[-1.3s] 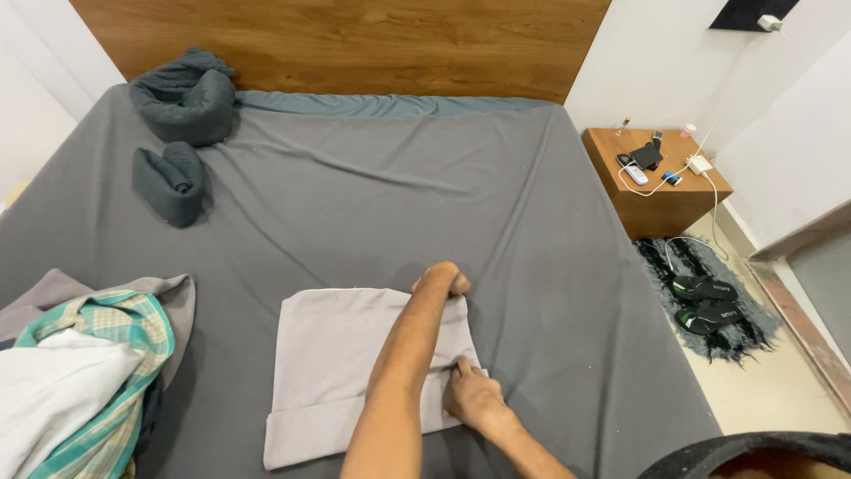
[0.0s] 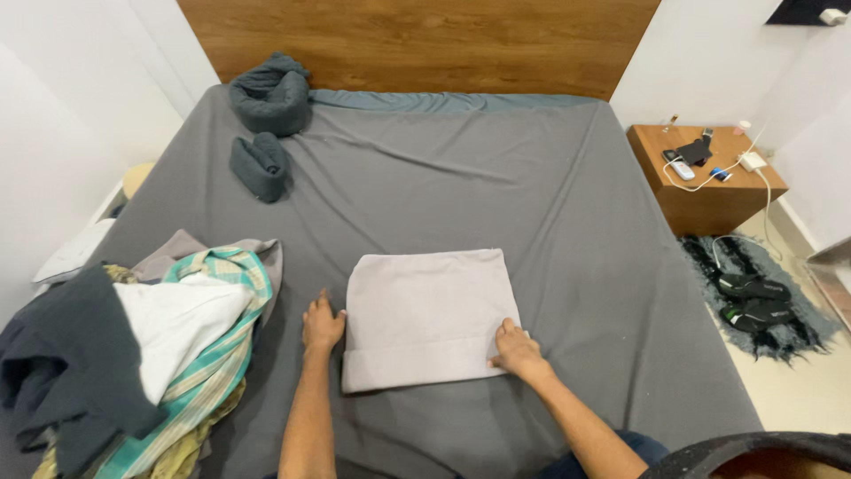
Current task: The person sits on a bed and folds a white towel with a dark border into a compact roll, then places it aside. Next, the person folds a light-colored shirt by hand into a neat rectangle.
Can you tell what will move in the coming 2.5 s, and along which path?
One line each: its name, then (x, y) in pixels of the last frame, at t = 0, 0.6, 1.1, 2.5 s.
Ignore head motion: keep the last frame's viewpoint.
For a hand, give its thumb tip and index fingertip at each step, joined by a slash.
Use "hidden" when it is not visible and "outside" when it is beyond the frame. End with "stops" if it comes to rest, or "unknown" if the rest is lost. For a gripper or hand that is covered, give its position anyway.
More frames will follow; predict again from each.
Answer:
left hand: (344, 306)/(322, 287) (354, 389)/(359, 364) (348, 382)/(348, 368) (341, 363)/(327, 364)
right hand: (491, 366)/(502, 333) (524, 385)/(508, 348) (517, 354)/(515, 343) (507, 336)/(515, 337)

